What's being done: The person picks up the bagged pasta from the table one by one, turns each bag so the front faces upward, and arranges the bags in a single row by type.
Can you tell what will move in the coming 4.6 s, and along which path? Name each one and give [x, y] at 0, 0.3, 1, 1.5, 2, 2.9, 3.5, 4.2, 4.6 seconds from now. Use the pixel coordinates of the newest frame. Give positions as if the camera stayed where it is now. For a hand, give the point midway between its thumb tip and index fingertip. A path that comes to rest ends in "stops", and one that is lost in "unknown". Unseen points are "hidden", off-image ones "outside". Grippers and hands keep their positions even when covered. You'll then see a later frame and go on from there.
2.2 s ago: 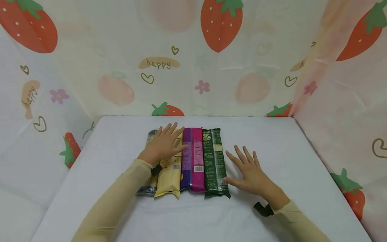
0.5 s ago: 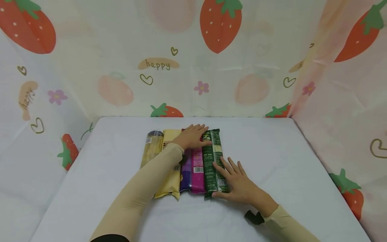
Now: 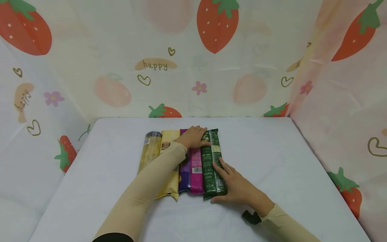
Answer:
green and red pasta bag: [213, 163] [213, 163] [213, 163] [215, 158] [212, 157] [209, 153] stops
left hand: [206, 135] [206, 136] [204, 135] [200, 127] [197, 129] [192, 125] [193, 125] [191, 125] [190, 125]
right hand: [208, 177] [207, 176] [209, 176] [214, 173] [213, 170] [213, 165] stops

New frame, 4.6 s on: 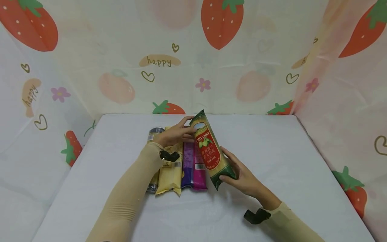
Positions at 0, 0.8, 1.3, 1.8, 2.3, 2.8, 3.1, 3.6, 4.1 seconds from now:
green and red pasta bag: [210, 147] [212, 146] [220, 143] [225, 141] [227, 141] [229, 140] stops
left hand: [193, 122] [197, 121] [209, 122] [214, 124] [217, 125] [219, 127] [219, 127] [218, 129] [212, 127]
right hand: [215, 159] [219, 160] [224, 154] [228, 152] [229, 151] [231, 150] [232, 150] [233, 152] [230, 150]

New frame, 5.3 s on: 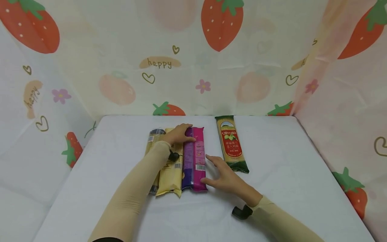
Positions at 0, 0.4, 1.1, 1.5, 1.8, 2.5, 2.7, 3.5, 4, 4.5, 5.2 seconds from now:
purple and pink pasta bag: [195, 159] [195, 159] [194, 159] [194, 159] [196, 159] [200, 158] [201, 157] [200, 151] stops
left hand: [192, 131] [192, 132] [192, 133] [192, 134] [192, 134] [195, 133] [195, 133] [188, 121] [189, 127] [189, 125] [188, 122]
right hand: [200, 164] [194, 167] [187, 171] [189, 171] [191, 172] [198, 171] [199, 171] [202, 167] [201, 166] [203, 162] [207, 157]

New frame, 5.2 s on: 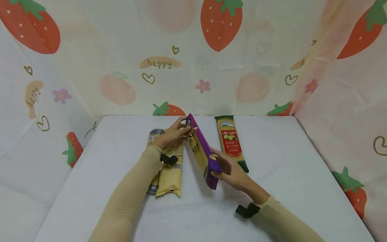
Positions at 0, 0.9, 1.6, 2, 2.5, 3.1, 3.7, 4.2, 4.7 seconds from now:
left hand: [188, 121] [185, 123] [184, 122] [185, 122] [192, 124] [194, 125] [197, 125] stops

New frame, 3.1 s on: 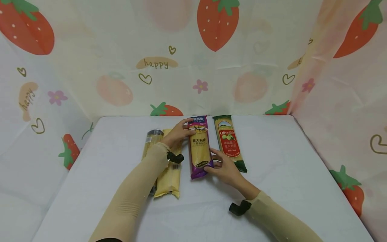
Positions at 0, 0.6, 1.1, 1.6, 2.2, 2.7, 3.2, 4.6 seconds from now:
left hand: [192, 125] [195, 126] [196, 125] [196, 126] [196, 127] [193, 129] [182, 127] [172, 132]
right hand: [204, 155] [204, 155] [205, 154] [206, 154] [206, 156] [203, 155] [192, 159] [171, 172]

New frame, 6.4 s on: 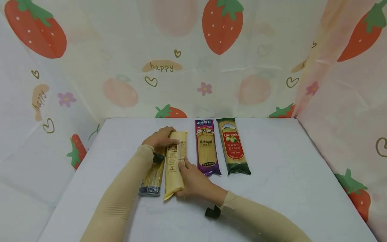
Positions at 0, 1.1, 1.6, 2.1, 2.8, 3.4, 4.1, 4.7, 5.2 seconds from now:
yellow pasta bag: [175, 164] [187, 159] [190, 158] [190, 155] [191, 152] [191, 149] [193, 146] [193, 144] [190, 146]
left hand: [177, 136] [182, 128] [180, 123] [181, 125] [180, 122] [179, 122] [179, 122] [177, 124] [175, 124]

